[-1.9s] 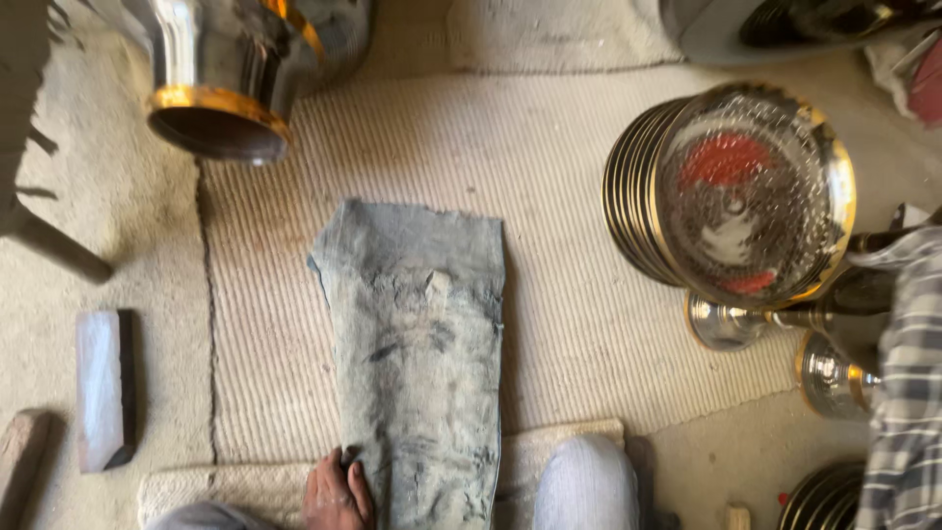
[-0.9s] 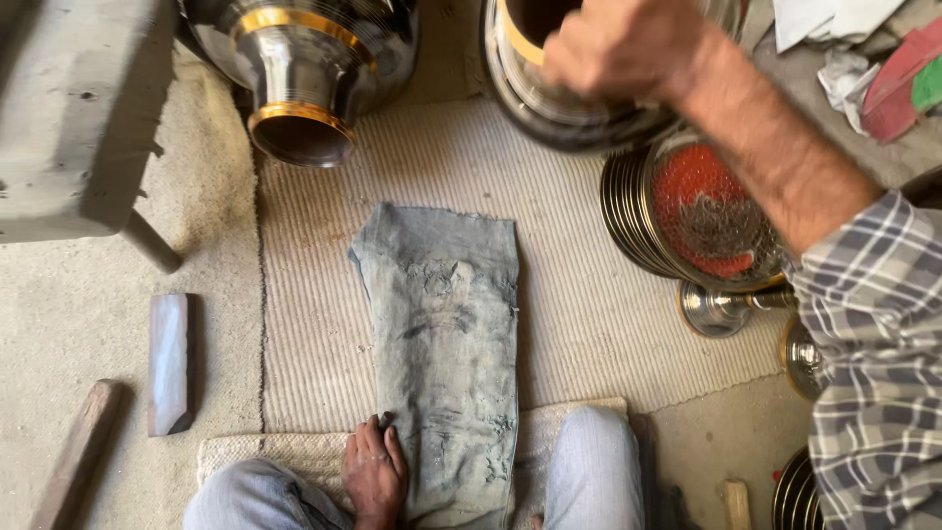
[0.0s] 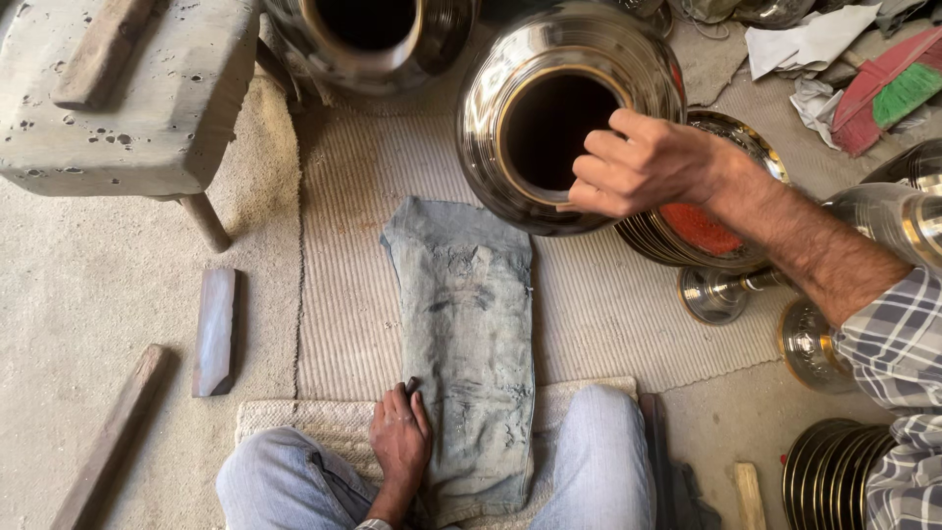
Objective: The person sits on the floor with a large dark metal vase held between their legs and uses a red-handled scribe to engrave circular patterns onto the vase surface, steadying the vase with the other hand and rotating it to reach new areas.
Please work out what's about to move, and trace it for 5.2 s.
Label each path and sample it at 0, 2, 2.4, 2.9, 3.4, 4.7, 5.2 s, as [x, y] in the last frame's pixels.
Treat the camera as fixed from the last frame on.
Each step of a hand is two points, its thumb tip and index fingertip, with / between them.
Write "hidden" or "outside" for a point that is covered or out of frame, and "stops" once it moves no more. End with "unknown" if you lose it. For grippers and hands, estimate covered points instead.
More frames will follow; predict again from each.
large dark metal vase with engraved circles: [368, 37] hidden [405, 86] [419, 122] [580, 452] [481, 375] [492, 424]
dark metal vase with gold rim: [570, 118] [622, 54] [622, 54] hidden hidden hidden hidden
red-handled scribe: [412, 386] [416, 382] [421, 379] [423, 376] [377, 368] [363, 435] outside
left hand: [413, 393]/[401, 386] [418, 390]/[408, 383] [423, 384]/[414, 380] [425, 385]/[416, 381] [393, 366]/[388, 353] [365, 443]/[384, 433] outside

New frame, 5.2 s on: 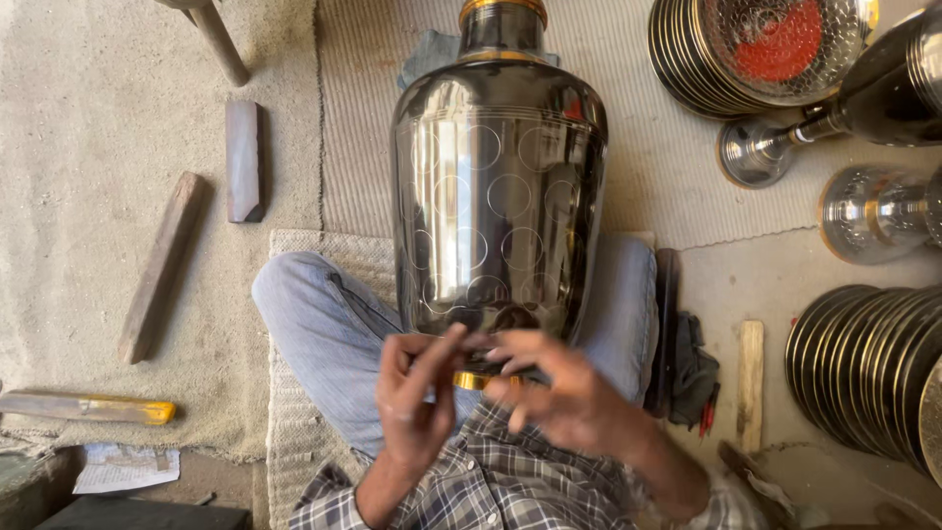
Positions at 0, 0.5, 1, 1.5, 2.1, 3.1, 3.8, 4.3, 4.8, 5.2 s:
large dark metal vase with engraved circles: [497, 206] [497, 206] [493, 223] [491, 234] [485, 255] [483, 261] stops
red-handled scribe: [474, 343] [617, 249] [633, 215] [634, 228] [606, 198] [609, 182] stops
left hand: [448, 357]/[456, 330] [392, 266]/[393, 249] [376, 203]/[406, 192] [377, 227]/[388, 202] [407, 217]/[384, 188] [417, 229]/[388, 199] [408, 228]/[388, 199] stops
right hand: [510, 401]/[503, 379] [601, 253]/[639, 212] [615, 208]/[639, 189] [616, 225]/[643, 204] [572, 192]/[587, 180] [571, 174]/[578, 171] stops

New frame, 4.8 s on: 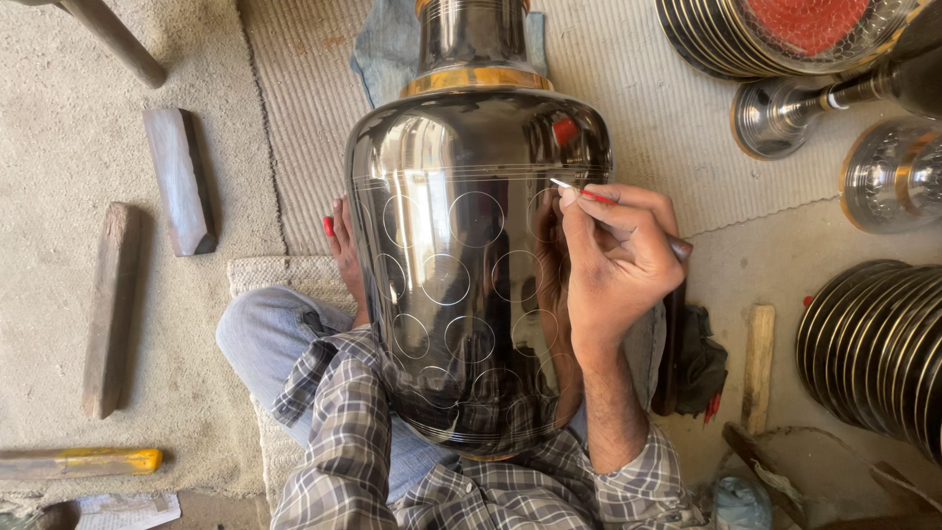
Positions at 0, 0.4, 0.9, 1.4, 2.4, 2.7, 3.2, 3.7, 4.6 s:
large dark metal vase with engraved circles: [477, 265] [479, 267] [480, 267] [483, 268] [488, 262] [489, 261] [490, 260] [486, 258] [475, 241]
red-handled scribe: [615, 211] [616, 211] [612, 216] [608, 223] [610, 233] [611, 233] [621, 250] [626, 281] [605, 325]
right hand: [570, 193]/[580, 203] [570, 193]/[580, 203] [566, 199]/[577, 209] [558, 208]/[571, 222] [554, 239]/[568, 240] [553, 240]/[569, 246] [560, 257]/[581, 265] [570, 285]/[588, 289] [550, 303]/[567, 314]

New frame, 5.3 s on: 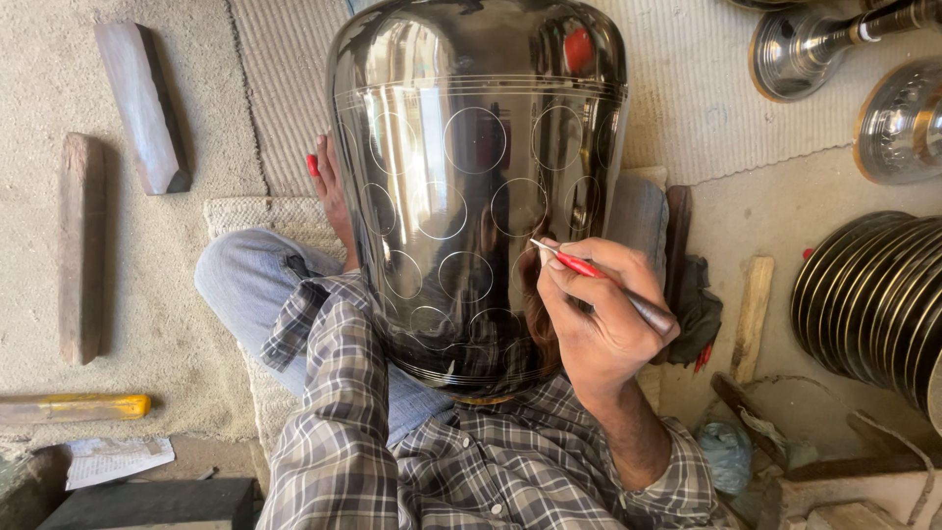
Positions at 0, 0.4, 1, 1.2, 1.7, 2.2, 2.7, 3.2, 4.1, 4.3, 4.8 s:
large dark metal vase with engraved circles: [477, 184] [481, 181] [477, 170] [475, 162] [488, 159] [488, 160] [487, 160] [486, 161] [482, 175] stops
red-handled scribe: [599, 280] [590, 296] [709, 267] [641, 309] [593, 302] [595, 313] [597, 343] [592, 366] [658, 177] stops
left hand: [365, 163]/[340, 130] [376, 160]/[344, 130] [372, 160]/[344, 126] [372, 157]/[341, 125] [358, 154]/[338, 116] [370, 151]/[342, 117] [356, 154]/[342, 115] [365, 154]/[342, 119] [359, 144]/[372, 141] [344, 152]/[374, 156] [318, 144]/[347, 107]
right hand: [543, 256]/[559, 268] [532, 273]/[548, 282] [662, 261]/[680, 275] [580, 297]/[598, 311] [532, 298]/[556, 308] [533, 308]/[558, 319] [532, 338]/[551, 343] [530, 352]/[548, 360] [638, 180]/[656, 184] [636, 184]/[654, 189] [636, 176]/[650, 177]

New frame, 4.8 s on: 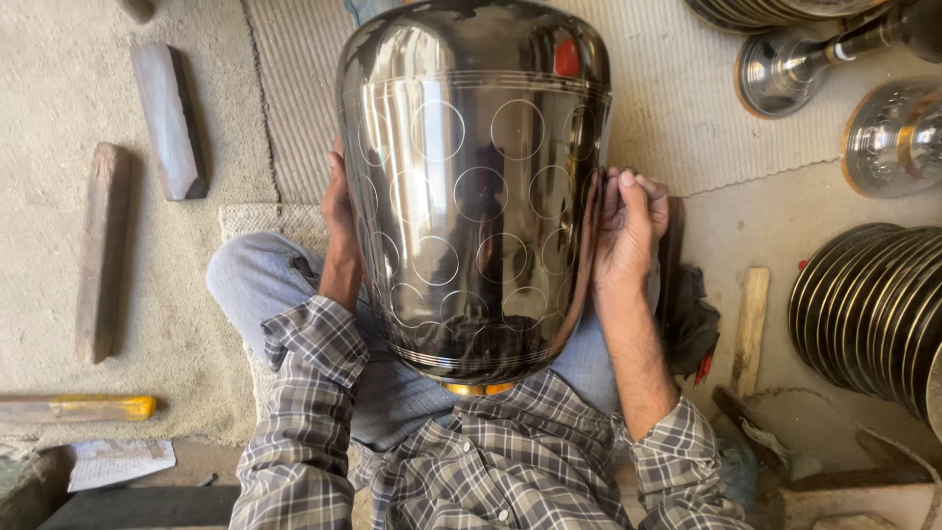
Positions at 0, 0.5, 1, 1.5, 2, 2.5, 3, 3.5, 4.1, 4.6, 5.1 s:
large dark metal vase with engraved circles: [475, 180] [470, 187] [473, 200] [476, 212] [478, 211] [480, 209] [482, 210] [484, 210] stops
red-handled scribe: [648, 187] [640, 181] [631, 163] [629, 137] [594, 126] [591, 124] [585, 127] [580, 134] [571, 148] stops
left hand: [328, 152]/[356, 120] [332, 153]/[360, 130] [378, 149]/[349, 121] [388, 154]/[356, 123] [391, 153]/[358, 125] [389, 154]/[359, 123] [388, 155]/[361, 125] [386, 155]/[360, 124] [386, 153]/[361, 124] [386, 153]/[361, 124] [395, 153]/[362, 121]
right hand: [628, 182]/[641, 183] [621, 176]/[633, 177] [592, 158]/[602, 165] [582, 126]/[591, 122] [539, 112]/[547, 113] [538, 106]/[548, 110] [536, 111]/[543, 119] [528, 122]/[537, 129] [519, 138]/[529, 144] [522, 156]/[537, 159] [520, 153]/[537, 160]

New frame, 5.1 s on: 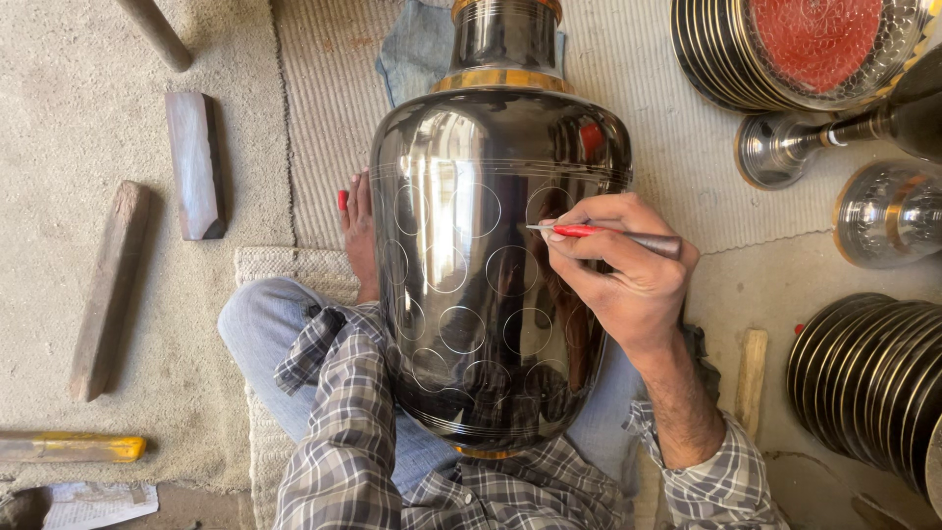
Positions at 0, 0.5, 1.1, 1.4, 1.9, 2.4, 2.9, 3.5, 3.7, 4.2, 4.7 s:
large dark metal vase with engraved circles: [497, 262] [498, 260] [496, 259] [494, 256] [497, 253] [499, 252] [500, 253] [503, 246] [503, 244] stops
red-handled scribe: [602, 234] [609, 253] [608, 305] [596, 326] [593, 327] [584, 336] [574, 349] [576, 367] [574, 359] [576, 356] [578, 381]
right hand: [544, 234]/[562, 244] [553, 257]/[569, 262] [554, 291]/[568, 303] [546, 305]/[559, 314] [538, 302]/[552, 311] [529, 312]/[543, 326] [518, 324]/[532, 337] [518, 357]/[537, 365] [520, 354]/[541, 363] [524, 355]/[547, 367] [524, 380]/[543, 387]

